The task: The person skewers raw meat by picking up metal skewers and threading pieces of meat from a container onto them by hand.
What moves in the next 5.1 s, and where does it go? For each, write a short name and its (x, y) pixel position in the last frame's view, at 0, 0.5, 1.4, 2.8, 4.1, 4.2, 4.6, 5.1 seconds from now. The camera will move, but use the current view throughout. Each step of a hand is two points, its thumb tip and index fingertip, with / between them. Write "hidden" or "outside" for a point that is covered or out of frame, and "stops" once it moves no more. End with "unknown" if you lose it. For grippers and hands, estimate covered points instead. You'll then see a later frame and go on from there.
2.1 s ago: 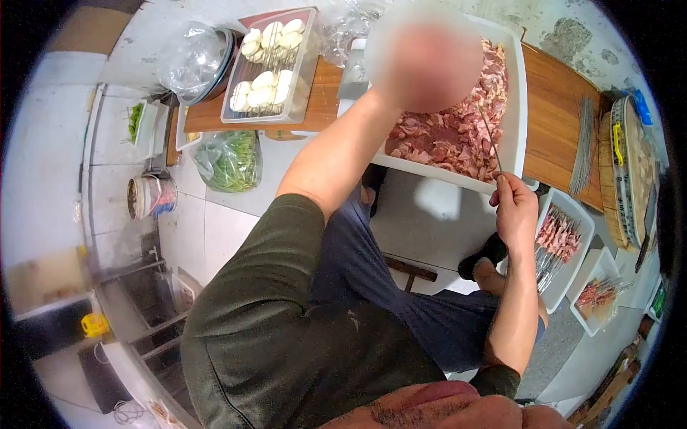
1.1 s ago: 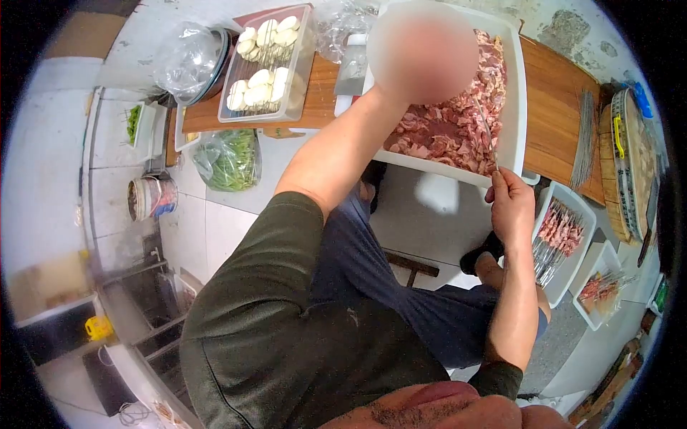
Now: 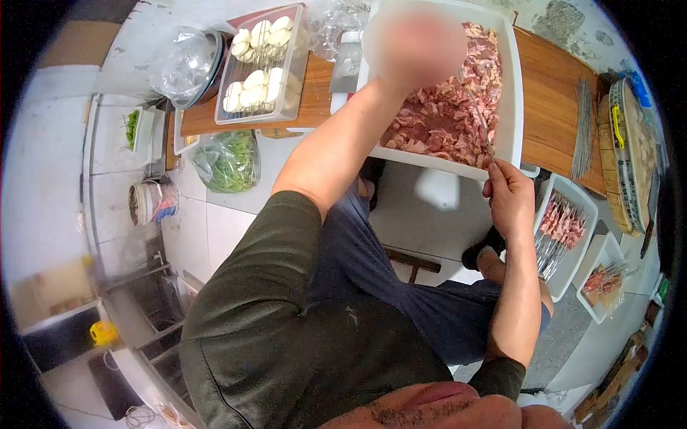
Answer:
metal skewer: (479, 109) (478, 109) (485, 115) (480, 101) (470, 98) (471, 96) (471, 99) (505, 111)
piece of raw meat: hidden hidden hidden (459, 64) (451, 61) (453, 60) (456, 65) (502, 94)
left hand: (434, 25)/(435, 29) (427, 18)/(435, 22) (442, 28)/(444, 36) (428, 25)/(439, 30) (435, 36)/(438, 37) (440, 37)/(445, 39) (445, 40)/(454, 43) (415, 74)/(419, 72)
right hand: (492, 165)/(485, 166) (494, 163)/(485, 166) (502, 167)/(496, 174) (500, 162)/(491, 168) (488, 156)/(478, 164) (487, 150)/(478, 157) (483, 147)/(473, 153) (512, 152)/(501, 159)

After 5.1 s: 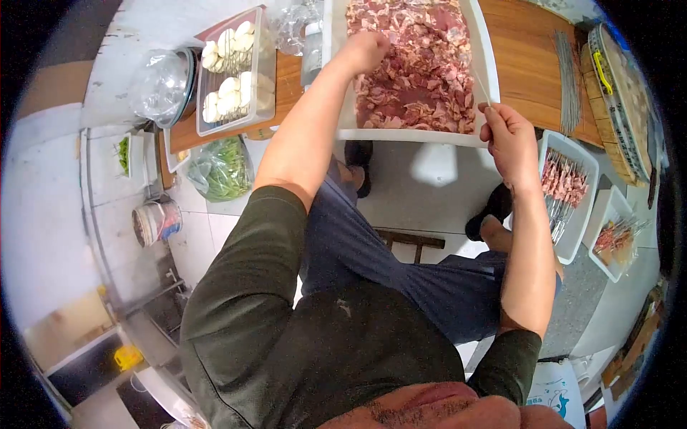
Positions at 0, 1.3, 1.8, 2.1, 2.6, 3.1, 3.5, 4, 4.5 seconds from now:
metal skewer: (472, 69) (457, 80) (446, 82) (444, 81) (438, 76) (435, 75) stops
piece of raw meat: (465, 51) (446, 64) (433, 67) (431, 65) (427, 62) (425, 60) (420, 57) stops
piece of raw meat: (383, 45) (386, 33) (379, 29) (382, 30) (384, 29) stops
left hand: (378, 51)/(383, 48) (380, 14)/(390, 9) (365, 6)/(377, 3) (367, 4)/(378, 3) (370, 3)/(379, 1) (373, 0)/outside (371, 0)/outside (368, 1)/(382, 0) outside/(382, 2)
right hand: (487, 109)/(478, 119) (486, 129)/(479, 131) (479, 131)/(472, 135) (475, 129)/(468, 134) (473, 126)/(470, 137) (466, 129)/(464, 131) (457, 129)/(453, 132) (456, 123)/(451, 126) (462, 123)/(456, 128)

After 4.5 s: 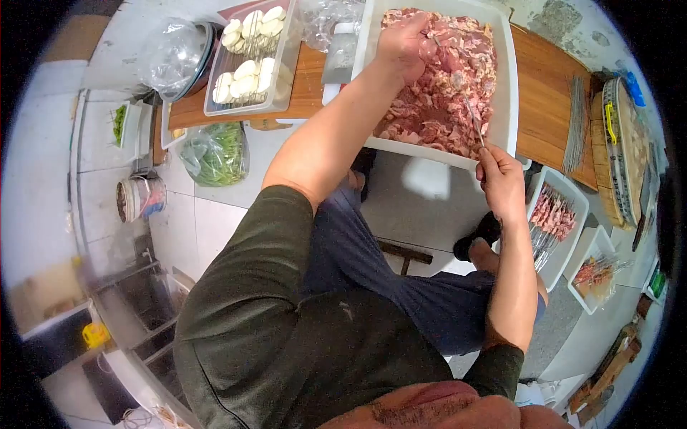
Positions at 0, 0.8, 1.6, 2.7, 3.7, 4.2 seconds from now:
metal skewer: (465, 98) (461, 92) (461, 86) (464, 84) (461, 86) (456, 86)
piece of raw meat: (457, 79) (454, 72) (452, 65) (456, 63) (456, 67) (450, 69)
piece of raw meat: (429, 45) (441, 51) (445, 51) (449, 48) (450, 54) (443, 53)
left hand: (424, 17)/(431, 20) (424, 18)/(432, 20) (434, 26)/(440, 33) (442, 29)/(446, 34) (455, 42)/(456, 40) (434, 26)/(437, 29)
right hand: (482, 152)/(474, 155) (476, 148)/(469, 152) (475, 137)/(464, 141) (479, 132)/(469, 136) (473, 132)/(465, 137) (469, 132)/(461, 137)

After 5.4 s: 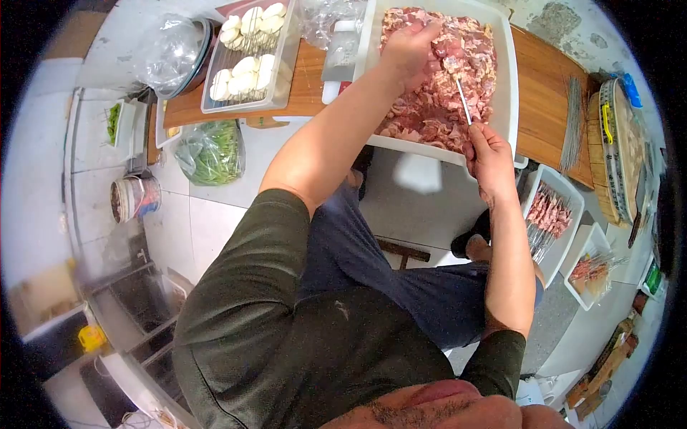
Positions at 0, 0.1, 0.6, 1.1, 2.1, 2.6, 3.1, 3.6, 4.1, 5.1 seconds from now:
metal skewer: (457, 82) (457, 81) (459, 81) (461, 79) (474, 90) (604, 228) (555, 242) hidden hidden hidden
piece of raw meat: (451, 65) (451, 65) (453, 66) (454, 64) (469, 79) (608, 214) hidden hidden hidden hidden
piece of raw meat: (444, 50) (444, 50) (447, 51) (449, 51) (463, 65) (610, 202) hidden hidden hidden hidden
left hand: (435, 28)/(431, 29) (435, 27)/(428, 27) (439, 27)/(441, 31) (442, 32)/(445, 36) (415, 17)/(430, 28) (447, 48)/(441, 43) (451, 47)/(446, 47) (423, 66)/(416, 63) (443, 61)/(436, 49) (446, 77)/(448, 66)
right hand: (471, 128)/(463, 132) (471, 128)/(462, 132) (473, 128)/(462, 132) (475, 125)/(464, 129) (484, 126)/(475, 132) (595, 262)/(588, 256) (545, 264)/(543, 265) (540, 243)/(544, 244) (575, 266)/(581, 257) (520, 264)/(543, 254)

